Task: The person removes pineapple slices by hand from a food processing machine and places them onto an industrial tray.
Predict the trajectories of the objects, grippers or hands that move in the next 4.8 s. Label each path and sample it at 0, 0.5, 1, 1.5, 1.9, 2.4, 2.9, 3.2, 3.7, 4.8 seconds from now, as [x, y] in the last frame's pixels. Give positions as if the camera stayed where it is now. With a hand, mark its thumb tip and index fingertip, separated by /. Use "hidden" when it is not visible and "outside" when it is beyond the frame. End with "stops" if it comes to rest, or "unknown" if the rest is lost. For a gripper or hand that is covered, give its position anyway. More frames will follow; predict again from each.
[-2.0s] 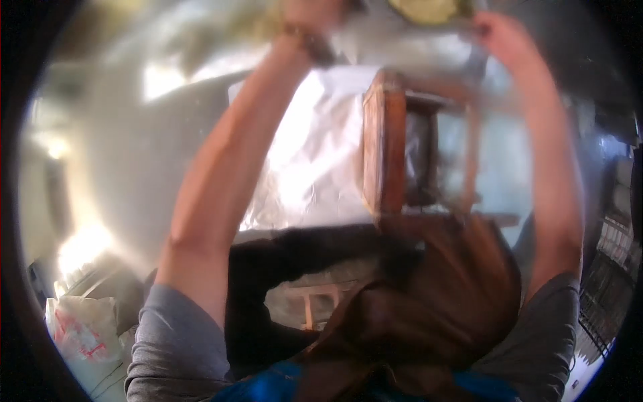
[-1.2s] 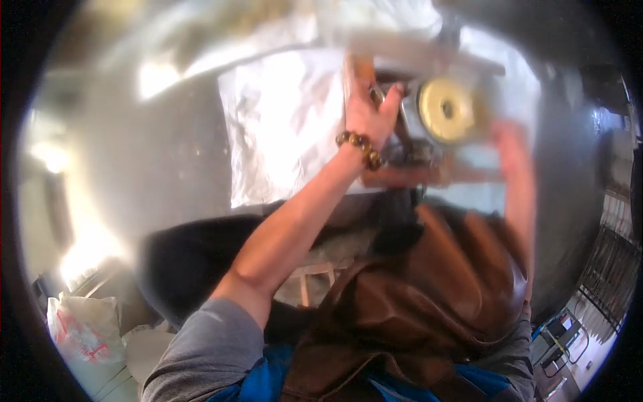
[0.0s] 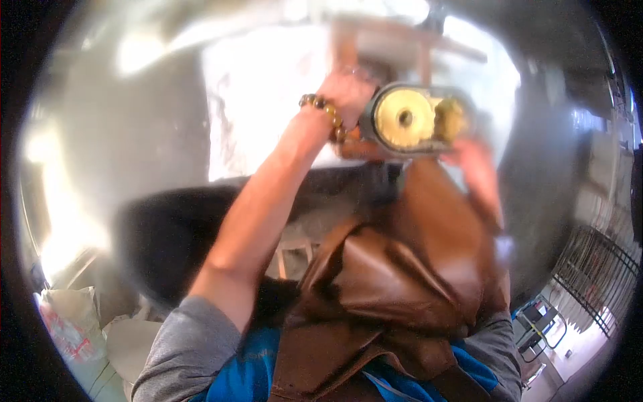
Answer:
oval metal food processing machine: [416, 121] [427, 119] [421, 132] [424, 119] [421, 118] [425, 123] [426, 116] [418, 105] [415, 101] [415, 95]
left hand: [354, 102]/[374, 85] [366, 110]/[386, 82] [354, 117]/[393, 81] [400, 95]/[393, 75] [397, 78]/[390, 71] [404, 75]/[394, 70] [406, 70]/[398, 62] [439, 135]/[441, 131] [435, 134]/[432, 133] [429, 117]/[423, 114]
right hand: [458, 141]/[457, 139] [473, 139]/[469, 142] [455, 146]/[452, 156] [460, 126]/[463, 138] [460, 142]/[461, 148] [486, 145]/[466, 137] [490, 128]/[471, 112] [494, 129]/[477, 115] [478, 120]/[468, 114] [489, 120]/[473, 109]

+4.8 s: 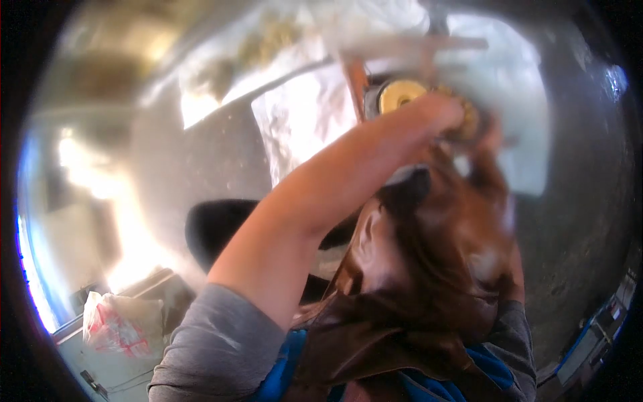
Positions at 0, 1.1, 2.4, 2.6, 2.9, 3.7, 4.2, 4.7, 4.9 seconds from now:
oval metal food processing machine: [422, 103] [438, 123] [439, 130] [442, 133] [437, 130] [436, 104] [437, 104] [431, 101] [427, 101]
handful of pineapple pieces: hidden [453, 100] [309, 59] [293, 37] [287, 31] stops
left hand: [441, 120]/[437, 119] [463, 49]/[468, 59] [306, 53]/[308, 56] [297, 36]/[299, 41] [291, 28]/[290, 35] [461, 132]/[461, 129] [465, 131]/[462, 125] [461, 125]/[456, 121] [455, 127]/[453, 122]
right hand: [497, 104]/[482, 98] [501, 107]/[480, 98] [504, 118]/[483, 113] [507, 119]/[485, 115] [508, 121]/[488, 117] [503, 109]/[490, 107] [506, 108]/[495, 105] [504, 104]/[492, 100] [503, 102]/[489, 97]

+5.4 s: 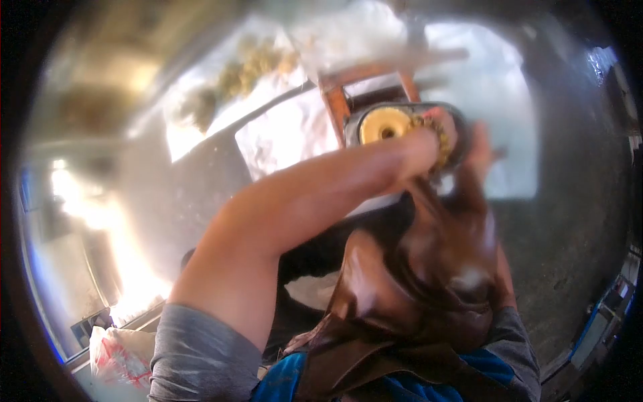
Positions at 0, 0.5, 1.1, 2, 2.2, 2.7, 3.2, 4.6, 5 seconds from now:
oval metal food processing machine: [407, 127] [413, 124] [410, 126] [403, 129] [402, 130] [405, 158] [418, 151] [425, 127] [420, 143]
handful of pineapple pieces: hidden hidden hidden hidden hidden hidden [451, 153] hidden [443, 136]
left hand: [436, 151]/[437, 144] [445, 156]/[443, 150] [431, 156]/[429, 158] [425, 160]/[423, 158] [433, 158]/[431, 155] [410, 153]/[409, 148] [445, 151]/[449, 142] [470, 149]/[468, 145] [453, 128]/[451, 123]
right hand: [485, 121]/[471, 116] [488, 125]/[478, 120] [482, 121]/[473, 120] [480, 124]/[470, 119] [477, 127]/[468, 122] [474, 131]/[465, 128] [487, 130]/[477, 127] [493, 120]/[484, 115] [483, 126]/[472, 122]

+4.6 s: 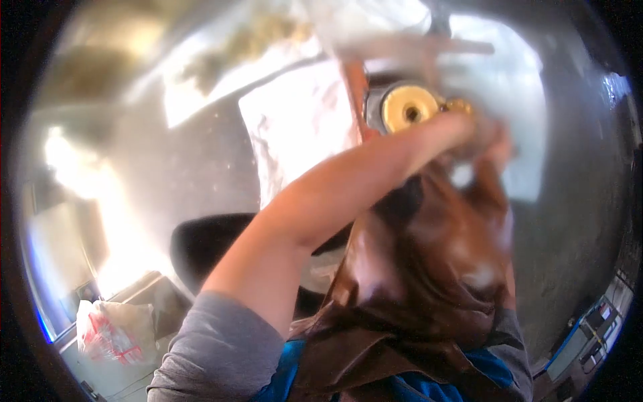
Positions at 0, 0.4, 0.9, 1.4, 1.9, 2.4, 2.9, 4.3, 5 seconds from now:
oval metal food processing machine: [432, 113] [425, 128] [435, 136] [436, 146] [419, 131] [418, 121] [404, 112] [409, 105] [415, 105]
handful of pineapple pieces: hidden [454, 122] [293, 37] stops
left hand: [476, 141]/[474, 137] [462, 116]/[461, 111] [285, 38]/[294, 40] [271, 19]/[272, 23] [288, 13]/[289, 9] [444, 135]/[453, 132] [430, 136]/[429, 132] [435, 145]/[446, 131] [424, 131]/[423, 131]
right hand: [504, 116]/[494, 109] [492, 119]/[481, 114] [503, 137]/[486, 130] [506, 148]/[490, 143] [493, 131]/[477, 127] [489, 119]/[479, 114] [485, 111]/[473, 106] [488, 112]/[478, 108] [489, 111]/[480, 109]

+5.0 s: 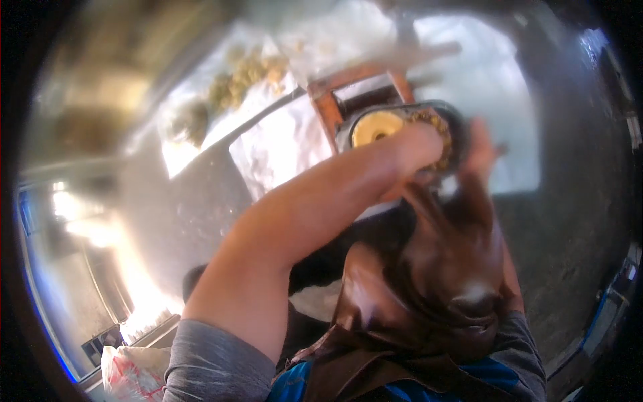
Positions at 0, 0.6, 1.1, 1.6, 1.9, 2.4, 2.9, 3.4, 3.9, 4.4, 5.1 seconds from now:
oval metal food processing machine: [406, 127] [413, 140] [409, 139] [411, 147] [413, 143] [416, 153] [425, 154] [431, 159] [419, 149] [411, 140] [416, 141]
small handful of pineapple scraps: hidden hidden hidden [440, 144] [358, 117] [275, 99] [257, 71] hidden hidden hidden hidden
left hand: [420, 151]/[420, 151] [436, 150]/[439, 147] [445, 159]/[446, 154] [455, 145]/[450, 135] [340, 66]/[345, 69] [270, 90]/[278, 91] [266, 73]/[266, 70] [249, 53]/[254, 57] [327, 65]/[325, 57] [430, 174]/[428, 171] [455, 172]/[459, 165]
right hand: [482, 117]/[472, 117] [478, 122]/[468, 121] [479, 124]/[469, 122] [482, 122]/[470, 120] [483, 122]/[473, 119] [485, 132]/[468, 125] [491, 139]/[475, 135] [489, 142]/[473, 140] [476, 107]/[457, 106] [478, 117]/[455, 117] [483, 118]/[460, 117]

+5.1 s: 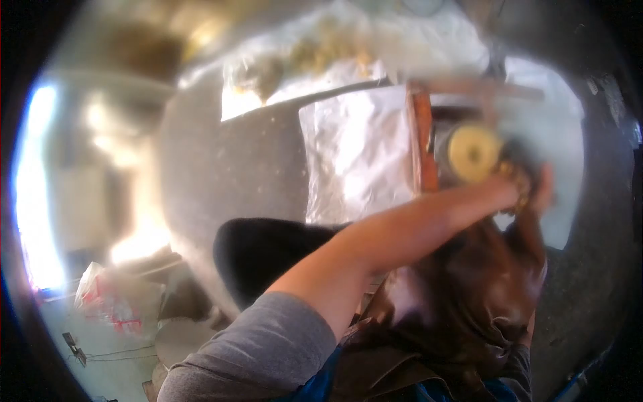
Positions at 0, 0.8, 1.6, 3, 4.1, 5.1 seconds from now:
oval metal food processing machine: [490, 161] [488, 160] [485, 162] [475, 154] [471, 157] [487, 164]
small pineapple chunk: hidden hidden [487, 174] [470, 160] [468, 164] [476, 167]
left hand: [517, 199]/[520, 195] [519, 195]/[521, 197] [513, 132]/[513, 134] [465, 145]/[472, 155] [468, 149]/[480, 162] [472, 182]/[483, 171]
right hand: [550, 161]/[532, 153] [550, 164]/[534, 155] [548, 162]/[540, 159] [532, 151]/[525, 146] [533, 153]/[525, 149] [548, 160]/[541, 155]

